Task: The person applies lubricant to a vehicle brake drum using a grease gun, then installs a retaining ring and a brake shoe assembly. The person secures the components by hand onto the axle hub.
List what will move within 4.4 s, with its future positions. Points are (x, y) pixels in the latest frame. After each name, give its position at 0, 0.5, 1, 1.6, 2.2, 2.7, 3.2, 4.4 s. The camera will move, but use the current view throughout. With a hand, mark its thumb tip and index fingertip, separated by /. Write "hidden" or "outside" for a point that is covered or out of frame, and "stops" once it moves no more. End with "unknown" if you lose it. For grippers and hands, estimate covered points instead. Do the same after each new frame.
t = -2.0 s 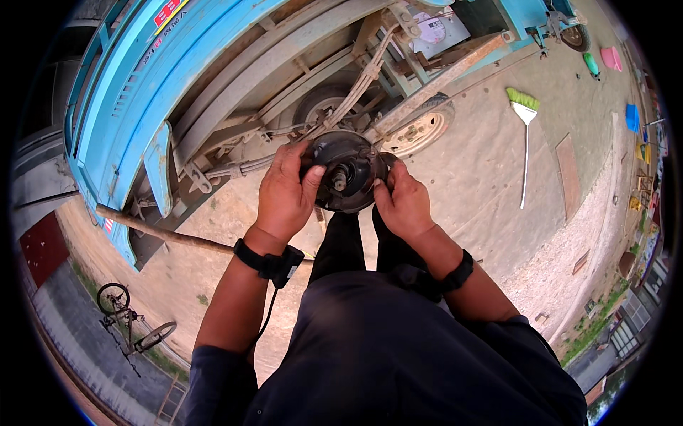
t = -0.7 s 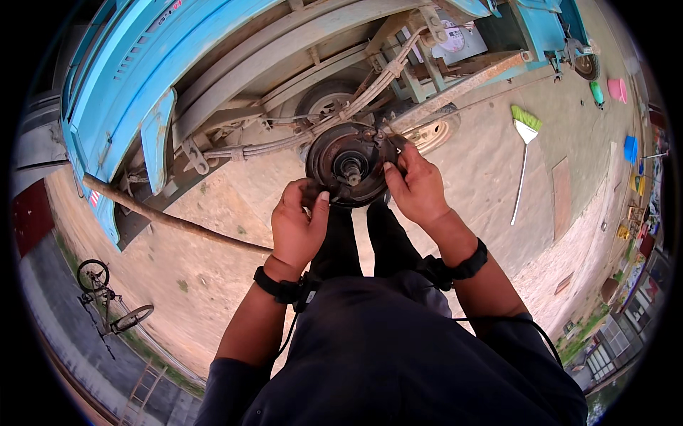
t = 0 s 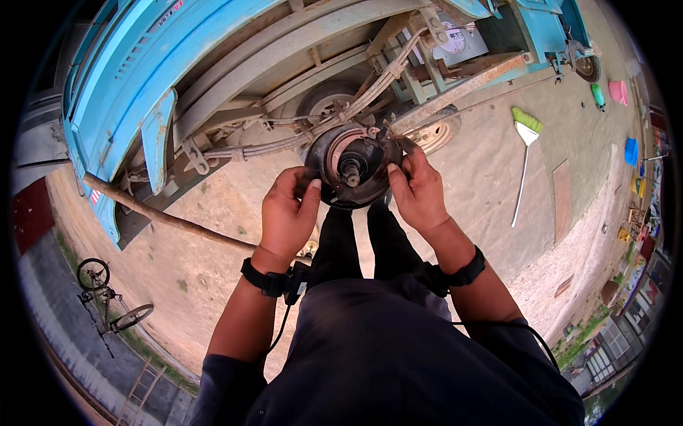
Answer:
left hand: (320, 185)/(313, 175) (335, 205)/(328, 206) (326, 173)/(314, 163) (325, 176)/(309, 154) (325, 188)/(308, 152) (328, 187)/(310, 152) (332, 186)/(314, 154) (356, 157)/(336, 141)
right hand: (390, 166)/(398, 158) (395, 168)/(397, 152) (393, 168)/(400, 161) (390, 169)/(394, 158) (379, 173)/(379, 147) (370, 176)/(380, 154) (378, 175)/(383, 159) (372, 165)/(387, 163)

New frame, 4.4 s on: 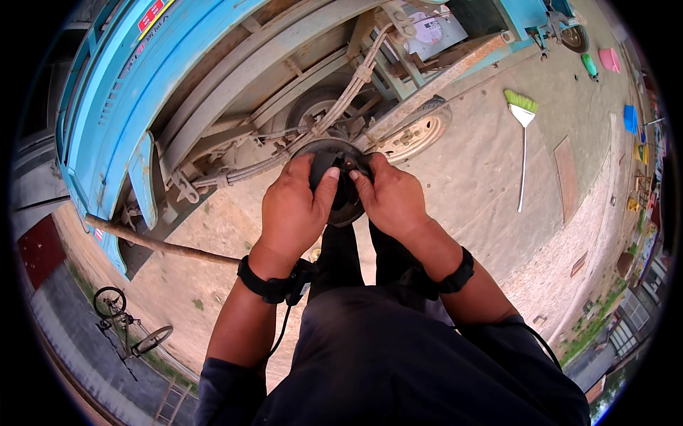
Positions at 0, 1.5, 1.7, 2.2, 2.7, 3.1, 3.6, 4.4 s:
curved brake shoe assembly with springs: (339, 176) (332, 178) (326, 187) (328, 196) (342, 193) (343, 194) (346, 197) (322, 180)
left hand: (333, 171)/(313, 157) (326, 176)/(312, 157) (317, 173)/(311, 149) (293, 197)/(291, 186) (325, 194)/(333, 187) (328, 194)/(337, 188) (333, 195)/(341, 183) (309, 186)/(292, 165)
right hand: (353, 175)/(370, 170) (351, 218)/(344, 154) (334, 221)/(298, 167) (339, 212)/(312, 177) (352, 206)/(323, 174) (352, 207)/(325, 178) (353, 212)/(334, 179) (335, 211)/(317, 155)

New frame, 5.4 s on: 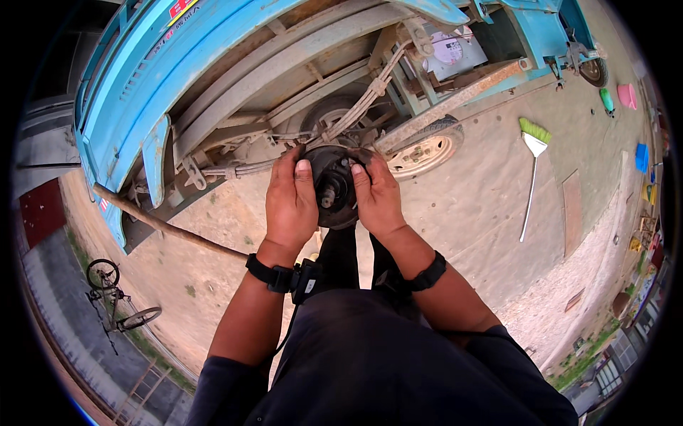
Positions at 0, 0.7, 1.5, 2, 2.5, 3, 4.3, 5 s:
left hand: (304, 162)/(299, 148) (303, 160)/(294, 145) (286, 152)/(280, 144) (282, 151)/(280, 145) (283, 151)/(280, 144) (288, 151)/(286, 145) (299, 171)/(304, 164) (315, 159)/(310, 159)
right hand: (354, 166)/(353, 155) (348, 165)/(352, 163) (348, 165)/(352, 164) (349, 165)/(356, 168) (350, 164)/(353, 157) (352, 162)/(358, 164) stops

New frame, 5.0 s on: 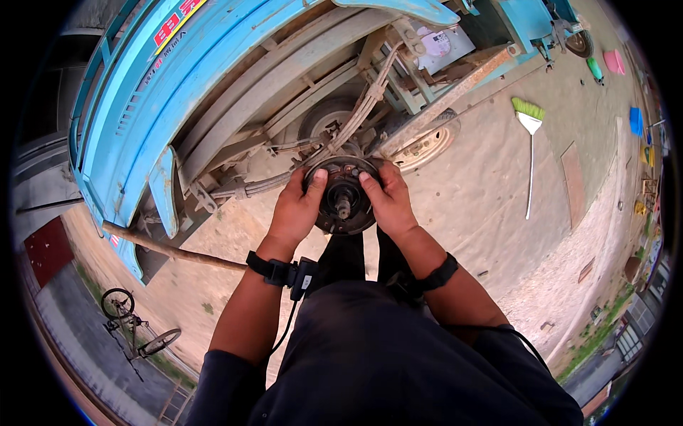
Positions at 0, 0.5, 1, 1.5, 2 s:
left hand: (322, 170)/(315, 169) (318, 165)/(323, 166) (305, 195)/(314, 196) stops
right hand: (360, 175)/(365, 169) (357, 175)/(366, 170) (373, 188)/(371, 183) (375, 188)/(372, 186) (373, 197)/(373, 193)

